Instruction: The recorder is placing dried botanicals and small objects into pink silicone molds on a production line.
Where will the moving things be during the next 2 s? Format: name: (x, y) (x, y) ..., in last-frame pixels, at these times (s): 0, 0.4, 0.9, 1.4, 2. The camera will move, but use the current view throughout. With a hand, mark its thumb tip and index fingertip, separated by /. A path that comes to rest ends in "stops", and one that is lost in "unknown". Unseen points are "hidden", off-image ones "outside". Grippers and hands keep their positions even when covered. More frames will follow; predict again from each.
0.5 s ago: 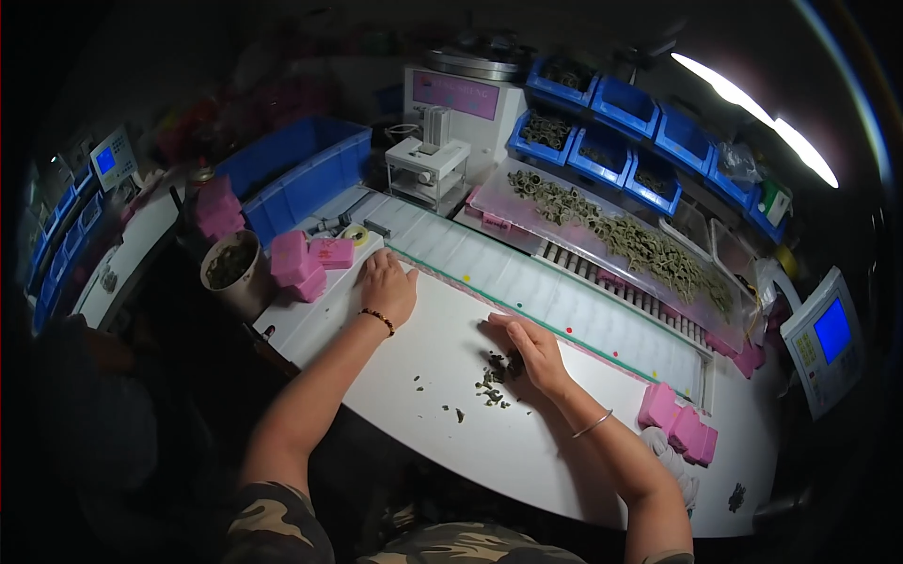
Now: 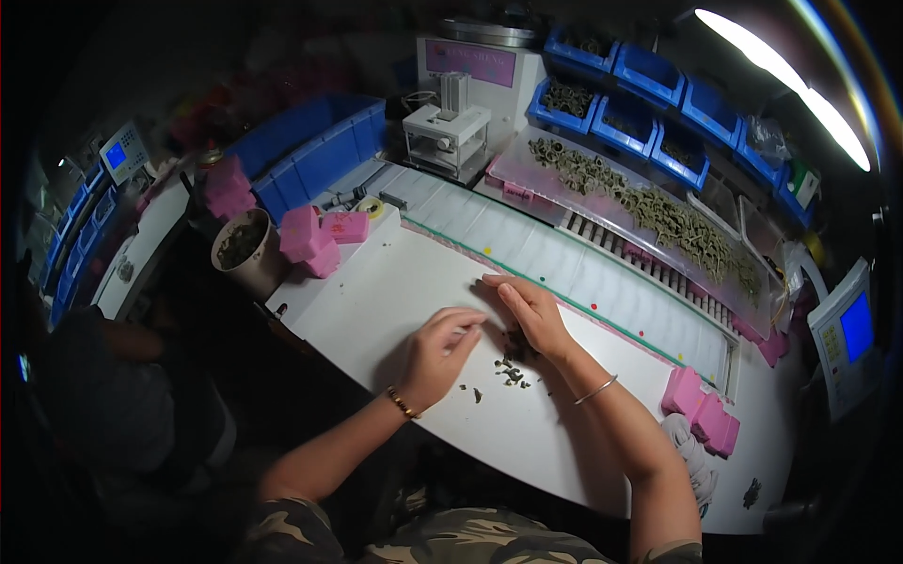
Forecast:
small pile of dried leaf scraps: (512, 360) (477, 385) (468, 385) (387, 367) hidden
left hand: (475, 338)/(477, 322) (354, 405)/(350, 398) (341, 370)/(365, 359) (328, 393)/(350, 383) (323, 396)/(346, 389)
right hand: (505, 287)/(490, 283) (437, 333)/(421, 338) (526, 451)/(566, 366) (369, 390)/(372, 308) (367, 482)/(348, 427)

